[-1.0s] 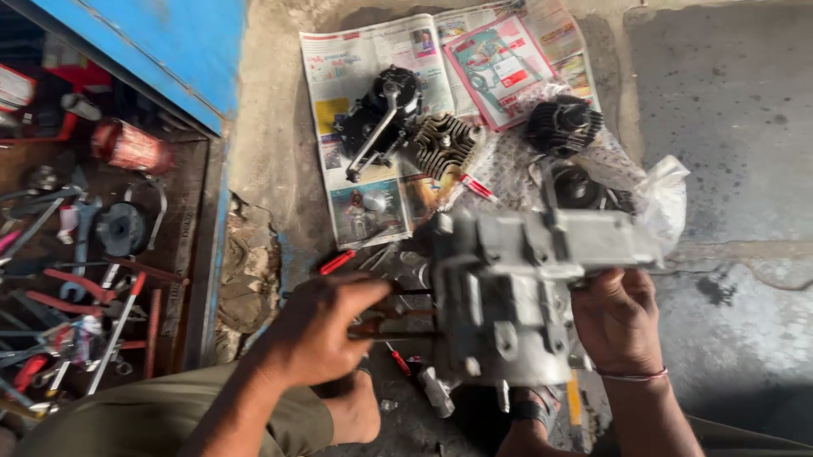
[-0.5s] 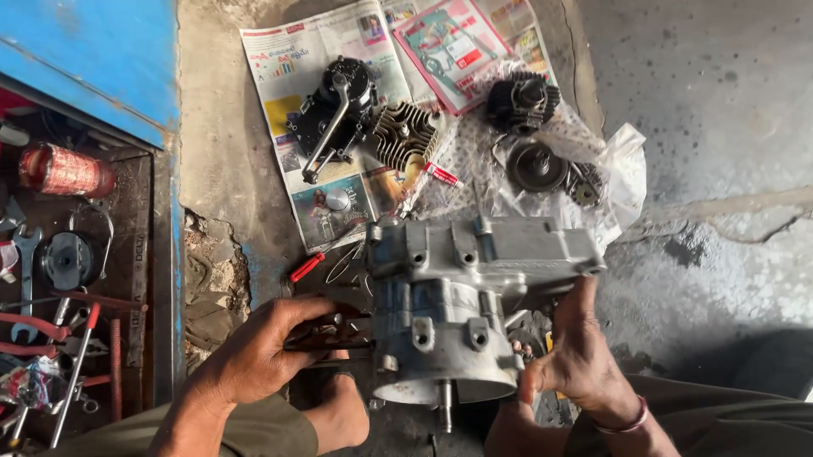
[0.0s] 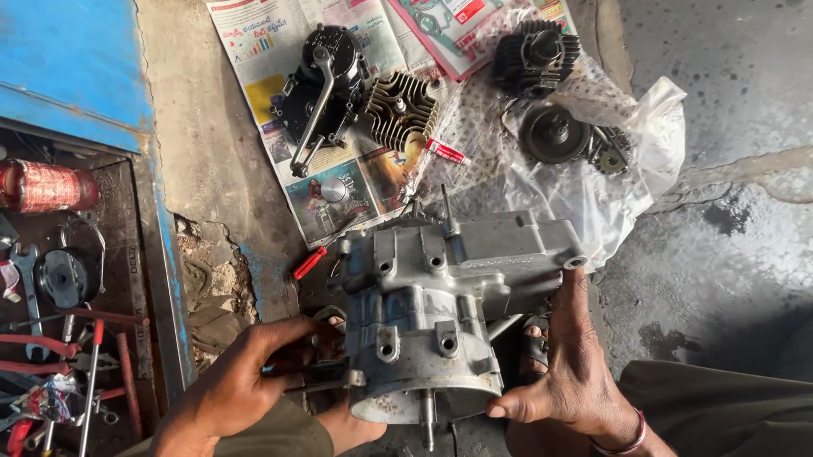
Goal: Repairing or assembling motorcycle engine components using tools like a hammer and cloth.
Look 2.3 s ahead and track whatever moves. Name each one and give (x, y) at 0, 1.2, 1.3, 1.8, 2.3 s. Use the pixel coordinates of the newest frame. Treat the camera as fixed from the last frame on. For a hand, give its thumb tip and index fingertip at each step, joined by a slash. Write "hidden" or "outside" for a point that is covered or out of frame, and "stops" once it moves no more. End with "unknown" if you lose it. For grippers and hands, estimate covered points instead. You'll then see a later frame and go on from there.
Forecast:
silver engine crankcase: (432, 311) (449, 282) (453, 281) (452, 278) (457, 271)
left hand: (304, 375)/(307, 328) (336, 281)/(347, 284) (335, 285)/(344, 287) (346, 289)/(346, 282) (283, 251)/(275, 237)
right hand: (504, 416)/(578, 253) (500, 306)/(494, 242) (504, 296)/(500, 247) (498, 276)/(497, 256) (524, 265)/(561, 238)

